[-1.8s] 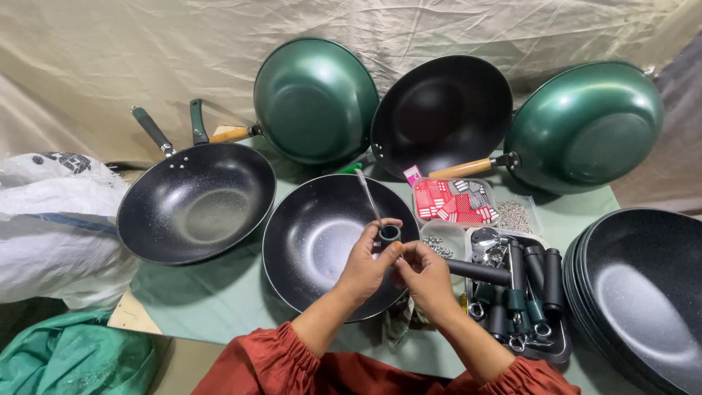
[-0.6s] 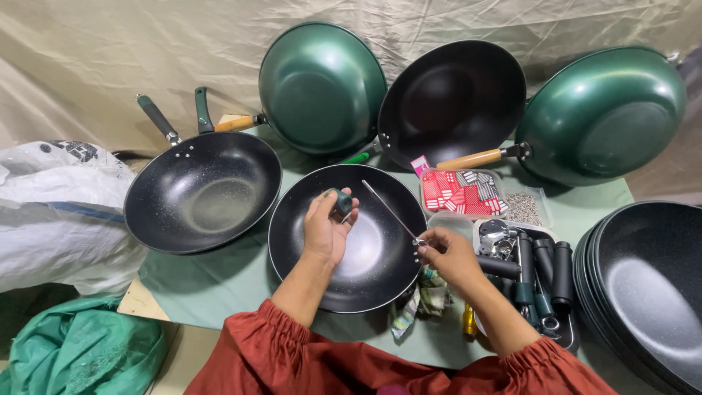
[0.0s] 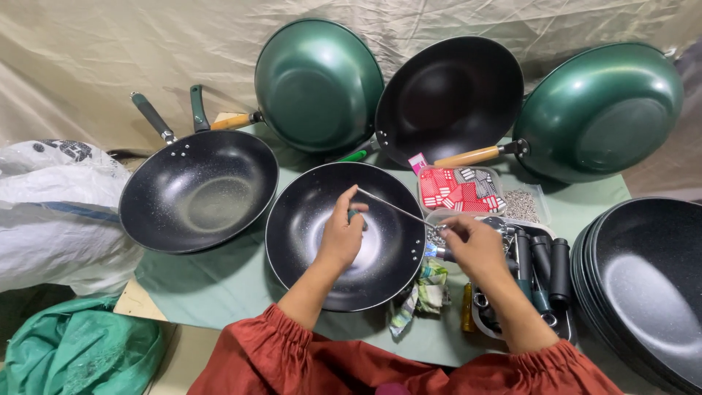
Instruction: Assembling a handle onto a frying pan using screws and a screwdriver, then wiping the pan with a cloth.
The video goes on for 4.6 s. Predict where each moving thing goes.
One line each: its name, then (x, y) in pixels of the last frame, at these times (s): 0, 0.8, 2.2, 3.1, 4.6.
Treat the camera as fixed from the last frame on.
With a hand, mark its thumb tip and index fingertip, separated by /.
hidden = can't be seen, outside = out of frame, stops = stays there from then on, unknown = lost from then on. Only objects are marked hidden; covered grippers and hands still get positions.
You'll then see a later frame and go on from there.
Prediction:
long metal eye bolt: (397, 208) (442, 227) (400, 211) (400, 216) (381, 207)
dark green handle end cap: (353, 218) (404, 269) hidden hidden (346, 208)
left hand: (357, 218)/(356, 189) (400, 255)/(408, 243) (376, 223)/(375, 179) (368, 214)/(379, 185) (367, 198)/(363, 194)
right hand: (445, 235)/(442, 227) (465, 203)/(468, 200) (423, 237)/(417, 229) (423, 238)/(415, 231) (424, 229)/(415, 221)

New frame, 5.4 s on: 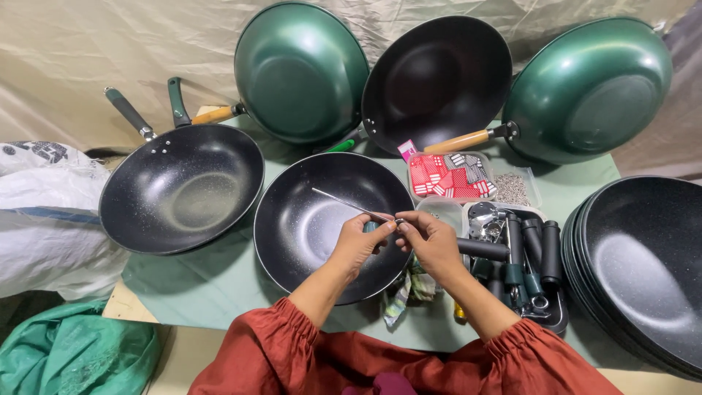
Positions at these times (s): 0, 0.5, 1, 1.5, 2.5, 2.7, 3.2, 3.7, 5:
long metal eye bolt: (355, 206) (384, 185) (379, 199) (376, 202) (373, 214) (371, 212) (362, 208) (360, 217) (375, 213)
dark green handle end cap: (371, 227) (345, 204) (329, 189) (326, 189) (333, 191) (342, 194) (368, 211) (377, 218) (401, 239)
left hand: (396, 225)/(390, 220) (336, 195)/(338, 181) (311, 181)/(321, 178) (311, 178)/(312, 173) (359, 189)/(329, 167) (362, 193)/(338, 175) (358, 201)/(362, 199) (353, 208)/(357, 209) (380, 208)/(385, 213)
right hand: (404, 224)/(397, 214) (430, 208)/(422, 199) (426, 211)/(418, 204) (425, 213)/(416, 206) (411, 229)/(403, 225) (410, 228)/(402, 223) (411, 221)/(402, 215) (392, 235)/(398, 207) (392, 254)/(389, 233)

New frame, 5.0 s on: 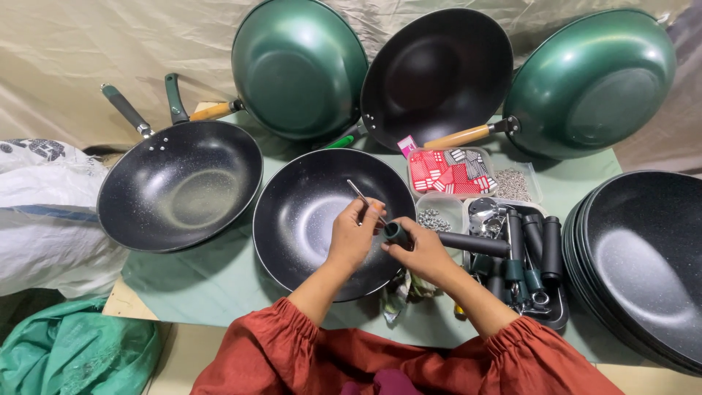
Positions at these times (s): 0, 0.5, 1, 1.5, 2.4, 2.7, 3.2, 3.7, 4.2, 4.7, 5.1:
long metal eye bolt: (372, 208) (374, 214) (386, 219) (406, 223) (501, 211) (510, 219) (535, 232) (542, 242) (542, 242) (510, 239) hidden
dark green handle end cap: (398, 235) (404, 236) (420, 236) (444, 238) (538, 243) (549, 249) (579, 256) hidden hidden hidden (515, 243)
left hand: (377, 203)/(382, 208) (364, 198)/(370, 199) (364, 199)/(371, 201) (387, 210)/(389, 220) (411, 240)/(408, 227) (435, 259)/(440, 220) (425, 245)/(434, 229) (422, 236)/(430, 219) stops
right hand: (389, 249)/(386, 229) (390, 251)/(386, 222) (402, 234)/(399, 228) (426, 234)/(425, 232) (516, 234)/(518, 231) (529, 239)/(531, 235) (567, 250)/(569, 243) (583, 254)/(581, 249) (583, 252)/(581, 249) (518, 247)/(520, 240) (499, 258)/(513, 224)

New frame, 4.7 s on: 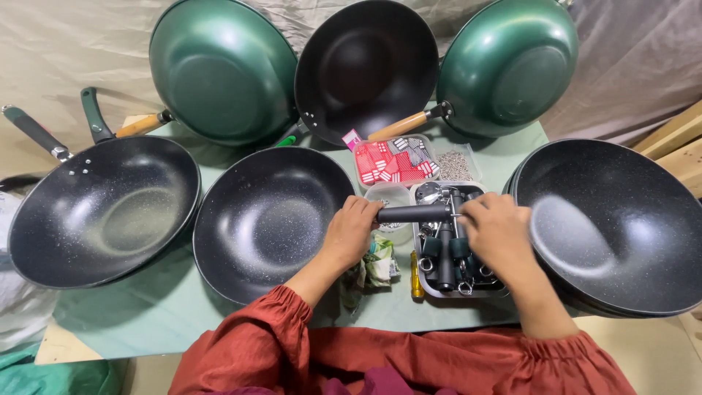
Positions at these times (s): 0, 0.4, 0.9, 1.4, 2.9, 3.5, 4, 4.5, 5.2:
right hand: (463, 220)/(464, 214) (448, 233)/(456, 200) (443, 237)/(441, 213) (446, 233)/(444, 213) (454, 227)/(452, 216) (450, 237)/(451, 210) stops

